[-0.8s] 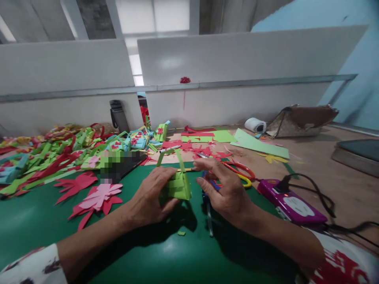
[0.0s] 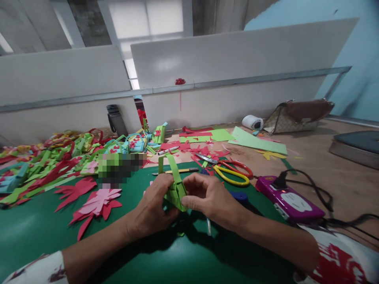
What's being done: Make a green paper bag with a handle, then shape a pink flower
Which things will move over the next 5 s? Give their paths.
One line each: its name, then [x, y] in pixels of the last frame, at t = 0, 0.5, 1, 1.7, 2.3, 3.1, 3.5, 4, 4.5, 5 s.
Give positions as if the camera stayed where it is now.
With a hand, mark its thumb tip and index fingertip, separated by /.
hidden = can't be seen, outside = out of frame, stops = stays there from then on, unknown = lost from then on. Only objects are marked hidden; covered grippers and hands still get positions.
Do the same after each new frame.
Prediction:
green paper bag with handle: [176, 194] [178, 196] [179, 196] [179, 196] [176, 194] [172, 188] [175, 189] [179, 194] [184, 184] [168, 174]
left hand: [177, 202]/[179, 182] [178, 203]/[182, 186] [179, 202]/[184, 187] [178, 202]/[185, 185] [176, 199]/[181, 182] [175, 197]/[175, 176] [178, 196]/[178, 170] [180, 199]/[180, 185] [183, 204]/[181, 176] [179, 200]/[179, 171]
right hand: [181, 202]/[179, 192] [179, 196]/[179, 195] [178, 189]/[177, 190] [179, 191]/[176, 190] [180, 195]/[177, 190] [190, 195]/[180, 186] [188, 189]/[184, 174] [190, 195]/[176, 176] [190, 191]/[182, 172] [182, 198]/[178, 175]

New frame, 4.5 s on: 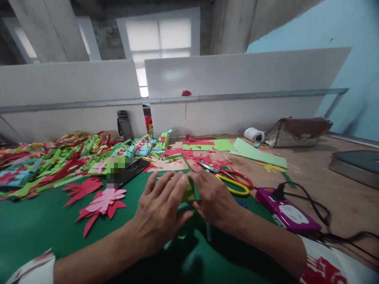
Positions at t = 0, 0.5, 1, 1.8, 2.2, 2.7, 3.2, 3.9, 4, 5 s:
green paper bag with handle: [187, 189] [174, 178] [172, 192] [179, 197] [182, 198] [184, 202] [181, 198] [183, 201] [184, 201] [178, 192]
left hand: [186, 208]/[186, 180] [184, 201]/[184, 176] [182, 203]/[180, 179] [183, 202]/[183, 189] [184, 203]/[187, 191] [186, 206]/[193, 185] [185, 207]/[190, 186] [189, 210]/[198, 193] [189, 211]/[198, 192] [174, 208]/[177, 175]
right hand: [192, 196]/[186, 178] [185, 202]/[182, 181] [184, 208]/[178, 177] [185, 212]/[183, 199] [186, 205]/[183, 194] [188, 197]/[183, 188] [188, 207]/[183, 183] [190, 201]/[184, 180] [191, 199]/[184, 178] [189, 206]/[185, 175]

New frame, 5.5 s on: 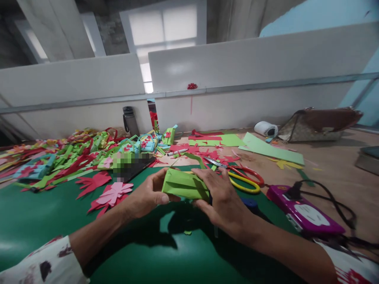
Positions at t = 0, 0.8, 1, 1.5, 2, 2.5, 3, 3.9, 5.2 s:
green paper bag with handle: [185, 185] [186, 183] [184, 184] [176, 177] [176, 175] [175, 178] [177, 173] [175, 179] [174, 181]
left hand: [171, 200]/[180, 174] [169, 190]/[165, 191] [170, 190]/[164, 194] [162, 185]/[157, 191] [163, 185]/[158, 190] [161, 186]/[156, 195] [161, 185]/[156, 188] [159, 187]/[153, 184] [162, 177]/[166, 172]
right hand: [198, 198]/[191, 173] [196, 191]/[190, 172] [193, 192]/[187, 174] [203, 180]/[203, 184] [195, 183]/[199, 187] [196, 184]/[200, 192] [196, 182]/[201, 190] [198, 184]/[200, 190] [198, 186]/[200, 193]

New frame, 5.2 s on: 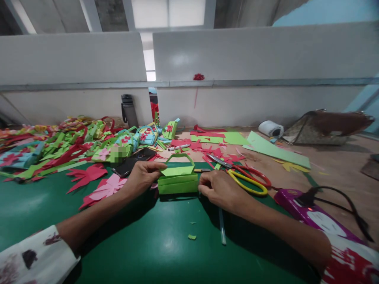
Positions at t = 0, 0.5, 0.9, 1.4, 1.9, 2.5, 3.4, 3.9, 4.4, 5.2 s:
green paper bag with handle: [178, 180] [178, 181] [179, 180] [178, 181] [177, 183] [178, 184] [178, 185] [178, 186] [176, 188] [182, 189]
left hand: [165, 174]/[169, 169] [164, 175]/[167, 168] [166, 183]/[169, 167] [167, 182]/[167, 171] [167, 182]/[168, 171] [168, 185]/[171, 170] [164, 185]/[168, 186] [165, 186]/[166, 191] [169, 188]/[174, 181] [169, 197]/[179, 186]
right hand: [204, 186]/[206, 194] [192, 179]/[187, 163] [191, 178]/[185, 165] [197, 178]/[184, 162] [188, 177]/[186, 178] [191, 175]/[184, 179] [185, 175]/[186, 179] [185, 177]/[187, 181] [183, 190]/[184, 188] [206, 181]/[204, 184]

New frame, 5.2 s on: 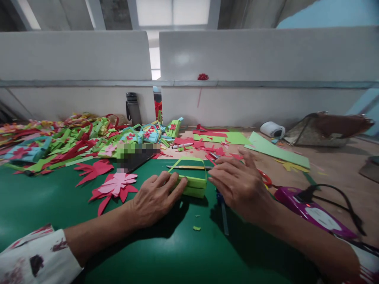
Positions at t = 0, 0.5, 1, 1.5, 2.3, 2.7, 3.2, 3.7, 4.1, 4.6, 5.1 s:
green paper bag with handle: [188, 185] [191, 186] [192, 186] [187, 192] [186, 190] [188, 198] [189, 193] [190, 192] [189, 193] [188, 199] [186, 196]
left hand: [176, 192]/[185, 182] [181, 190]/[191, 178] [182, 190]/[192, 179] [167, 172]/[165, 154] [177, 189]/[181, 182] [183, 201]/[188, 192] [177, 205]/[187, 180] [177, 193]/[184, 189] [169, 213]/[167, 211] [177, 217]/[182, 220] [171, 213]/[178, 218]
right hand: [212, 177]/[210, 180] [208, 181]/[207, 175] [209, 179]/[205, 182] [213, 183]/[203, 182] [210, 186]/[199, 175] [205, 183]/[203, 188] [206, 181]/[207, 190] [207, 183]/[205, 188] [209, 183]/[205, 187] [207, 187]/[201, 191] [208, 184]/[198, 181]

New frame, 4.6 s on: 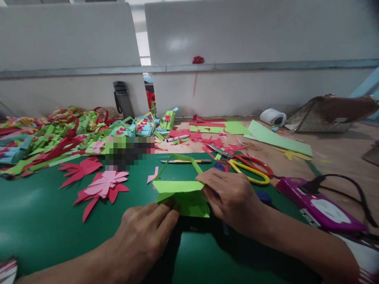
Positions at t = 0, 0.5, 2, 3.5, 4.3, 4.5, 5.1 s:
green paper bag with handle: [182, 197] [181, 194] [181, 186] [182, 184] [178, 184] stops
left hand: [170, 219]/[176, 221] [165, 214]/[173, 217] [166, 190]/[171, 172] [169, 193]/[175, 168] [173, 179]/[176, 174] [174, 181]/[178, 178] [176, 181]/[178, 182]
right hand: [204, 184]/[197, 188] [205, 180]/[193, 177] [211, 183]/[192, 172] [191, 176]/[202, 178] [203, 188]/[186, 177] [205, 183]/[185, 176] [196, 187]/[187, 179]

